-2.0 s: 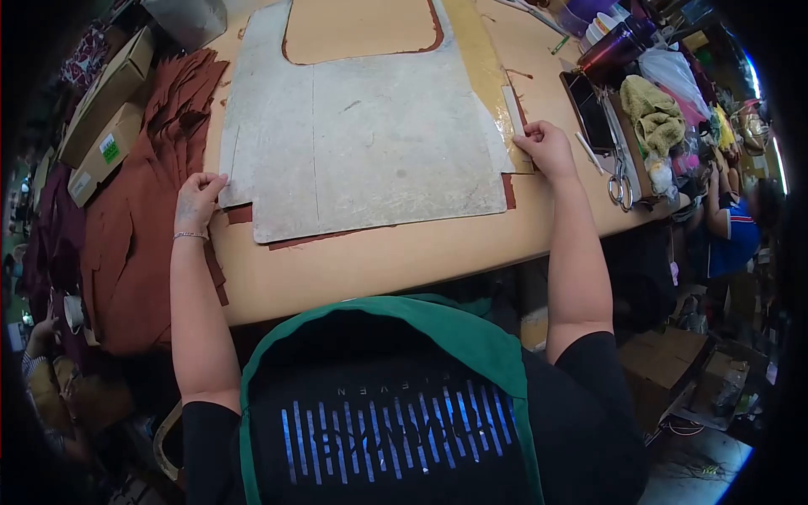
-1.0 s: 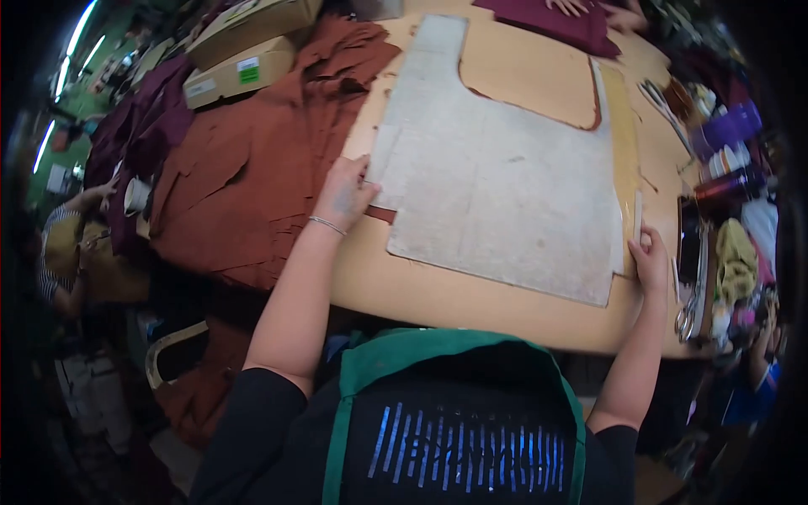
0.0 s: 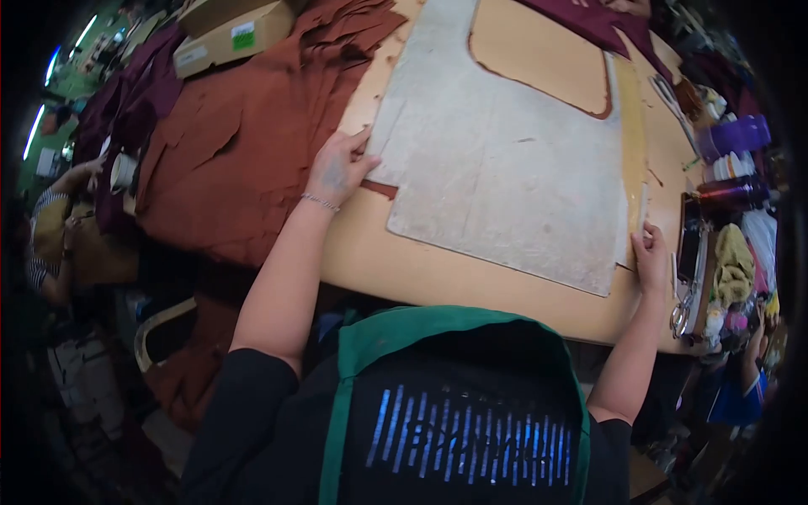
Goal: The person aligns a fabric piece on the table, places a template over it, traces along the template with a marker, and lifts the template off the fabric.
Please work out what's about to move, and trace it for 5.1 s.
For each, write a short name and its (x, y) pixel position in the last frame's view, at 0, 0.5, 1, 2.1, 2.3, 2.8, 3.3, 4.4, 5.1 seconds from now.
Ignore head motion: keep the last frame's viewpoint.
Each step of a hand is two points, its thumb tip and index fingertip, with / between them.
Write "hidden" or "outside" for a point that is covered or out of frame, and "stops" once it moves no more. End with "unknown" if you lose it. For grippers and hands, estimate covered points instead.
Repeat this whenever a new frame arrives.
white marker pen: (674, 274) (674, 274) (674, 274) hidden hidden (674, 262) (658, 227) (418, 177) (652, 274)
left hand: (374, 163)/(371, 126) (378, 163)/(371, 133) (371, 157)/(366, 129) (377, 162)/(369, 133) (376, 162)/(368, 132) (353, 143)/(350, 120) (355, 156)/(360, 113) (362, 164)/(361, 116) (476, 202)/(497, 183)
right hand: (633, 234)/(642, 222) (634, 235)/(644, 224) (629, 235)/(641, 228) (635, 233)/(644, 219) (635, 234)/(643, 221) (665, 266)/(672, 267) (658, 227)/(658, 226) (395, 177)/(405, 183) (657, 265)/(651, 269)

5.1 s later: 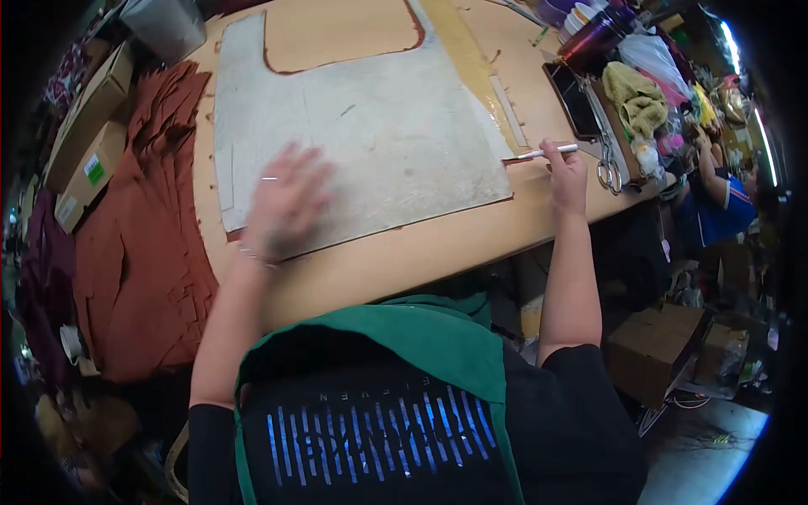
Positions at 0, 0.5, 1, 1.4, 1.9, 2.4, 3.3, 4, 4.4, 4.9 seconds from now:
white marker pen: (547, 151) (532, 152) (558, 156) (439, 106) (370, 90) (372, 94) (241, 7) outside (270, 32) (277, 54)
left hand: (320, 195)/(327, 167) (456, 240)/(462, 198) (433, 190)/(443, 165) (320, 197)/(316, 177) (310, 211)/(306, 183) (273, 44)/(265, 35) (257, 35)/(252, 28) (255, 38)/(252, 28) (256, 37)/(251, 30) (233, 46)/(233, 41)
right hand: (545, 140)/(542, 147) (530, 146)/(528, 150) (561, 147)/(555, 152) (436, 99)/(437, 109) (364, 86)/(370, 94) (368, 91)/(375, 97) (231, 6)/(245, 9) (265, 1)/(275, 2) (260, 38)/(267, 33) (267, 60)/(273, 58)

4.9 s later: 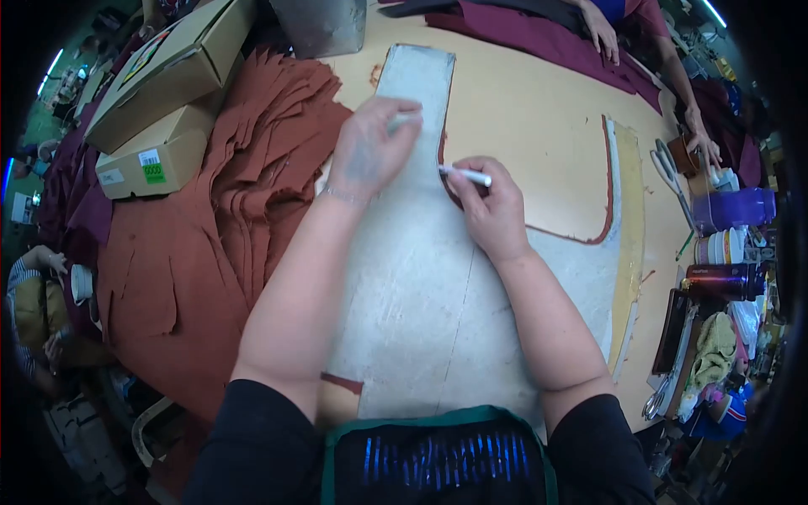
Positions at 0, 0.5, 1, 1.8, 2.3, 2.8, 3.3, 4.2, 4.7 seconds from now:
white marker pen: (467, 174) (501, 220) (614, 233) (650, 235) (647, 229) (631, 224) (592, 226) (634, 115) (623, 221)
left hand: (414, 122)/(416, 108) (444, 269)/(440, 228) (446, 269)/(445, 228) (606, 217)/(609, 189) (605, 215)/(607, 185) (592, 346)/(611, 316) (591, 345)/(610, 313) (590, 341)/(601, 314) (591, 310)/(606, 281)
right hand: (452, 176)/(458, 174) (491, 224)/(493, 214) (609, 231)/(606, 233) (644, 242)/(640, 241) (642, 244)/(642, 236) (638, 216)/(624, 219) (593, 219)/(587, 224) (641, 109)/(633, 111) (626, 212)/(619, 214)

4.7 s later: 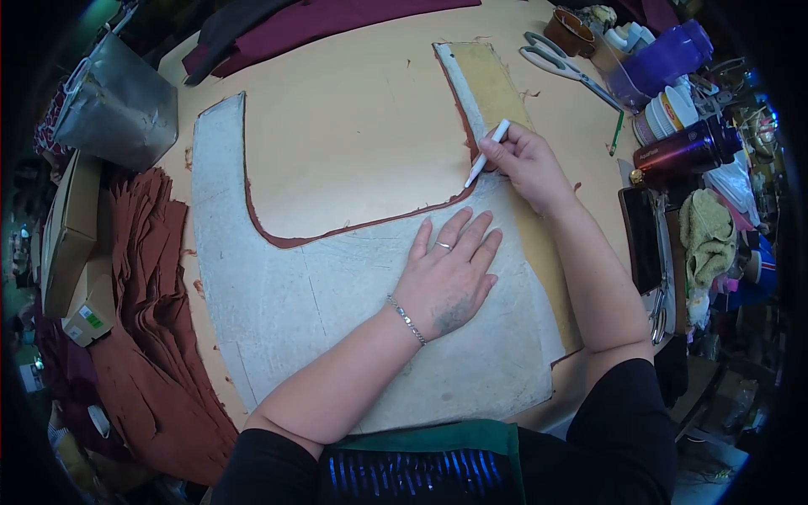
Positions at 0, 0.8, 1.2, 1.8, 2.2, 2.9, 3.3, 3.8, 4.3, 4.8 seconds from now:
grey cardboard template with yellow tape: (366, 297) (366, 297) (366, 297) (366, 297) (366, 297) (366, 297) (366, 297) (366, 297) (388, 310) (384, 353)
white marker pen: (487, 151) (464, 49) (518, 84) (456, 25) (547, 32) (618, 279) (597, 236) (639, 373) (625, 349) (612, 328)
right hand: (483, 139)/(480, 146) (458, 40)/(461, 47) (518, 68)/(515, 80) (450, 13)/(453, 22) (540, 28)/(547, 34) (620, 275)/(617, 271) (589, 236)/(588, 225) (631, 376)/(632, 369) (571, 317)/(586, 304) (564, 391)/(561, 352)

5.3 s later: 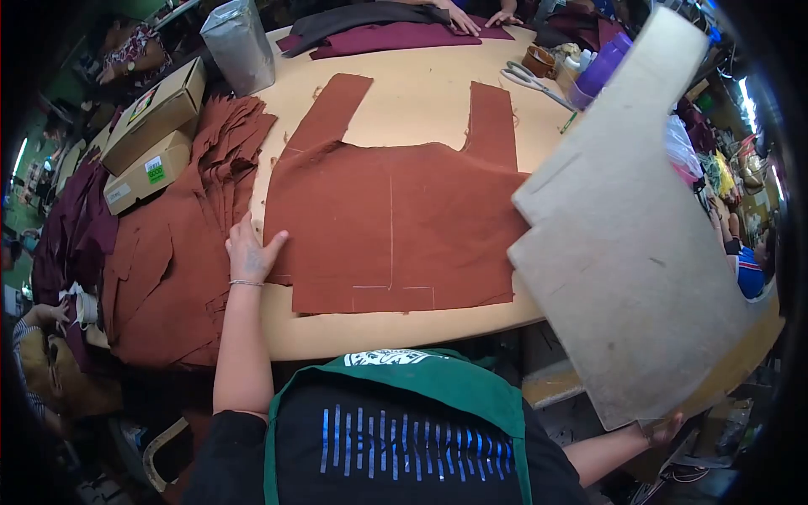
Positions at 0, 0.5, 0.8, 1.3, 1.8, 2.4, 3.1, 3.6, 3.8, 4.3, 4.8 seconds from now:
grey cardboard template with yellow tape: (638, 259) (648, 257) (655, 258) (688, 242) (690, 247) (540, 202) (341, 248) (341, 257) (344, 252) (394, 273) (348, 316)
rust-brown fabric piece with chalk lines: (398, 221) (398, 223) (393, 225) (387, 231) (385, 234) (208, 253) (186, 459) (191, 480) stops
plain rust-brown fabric piece: hidden hidden hidden hidden hidden hidden (176, 288) (176, 288) (176, 288) (195, 317) (332, 198)
left hand: (280, 237)/(247, 209) (282, 247)/(264, 248) (268, 238)/(268, 237) (275, 261)/(266, 247) (277, 267)/(267, 248) (125, 273)/(123, 267) (170, 498)/outside (148, 447)/(137, 453) (173, 292)/(147, 276) (283, 227)/(272, 214) (664, 21)/(666, 27)
right hand: (675, 417)/(683, 396) (687, 408)/(689, 391) (685, 410)/(687, 394) (683, 399)/(689, 383) (679, 395)/(686, 380) (662, 332)/(668, 315) (497, 238)/(495, 222) (491, 241)/(487, 232) (494, 242)/(491, 232) (494, 242)/(491, 232) (498, 243)/(506, 228)

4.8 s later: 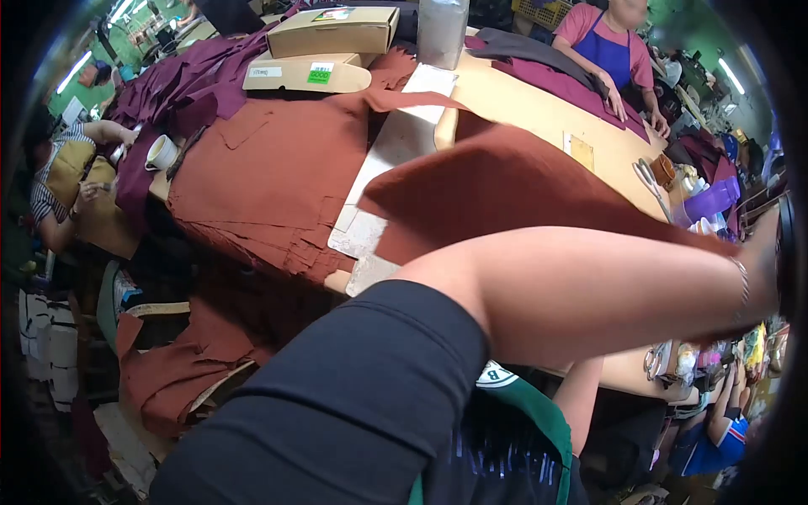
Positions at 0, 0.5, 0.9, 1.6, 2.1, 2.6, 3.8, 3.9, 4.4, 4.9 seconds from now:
plain rust-brown fabric piece: (505, 189) (498, 139) (441, 226) (511, 241) (524, 238) (564, 185) (494, 226) (494, 229) (490, 228) (582, 110)
left hand: (764, 187)/(764, 191) outside (231, 170)/(234, 173) (417, 234)/(412, 208) (470, 232)/(465, 227) (439, 51)/(452, 52) (388, 221)/(382, 214) (389, 223)/(384, 220) (393, 218)/(395, 216) outside
right hand: (583, 300)/(593, 291) (577, 293)/(592, 276) (526, 278)/(539, 269) (609, 299)/(616, 293) (607, 317)/(619, 311) (698, 210)/(693, 196) (561, 309)/(561, 300) (560, 309)/(561, 300) (554, 312)/(560, 304) (701, 163)/(696, 150)

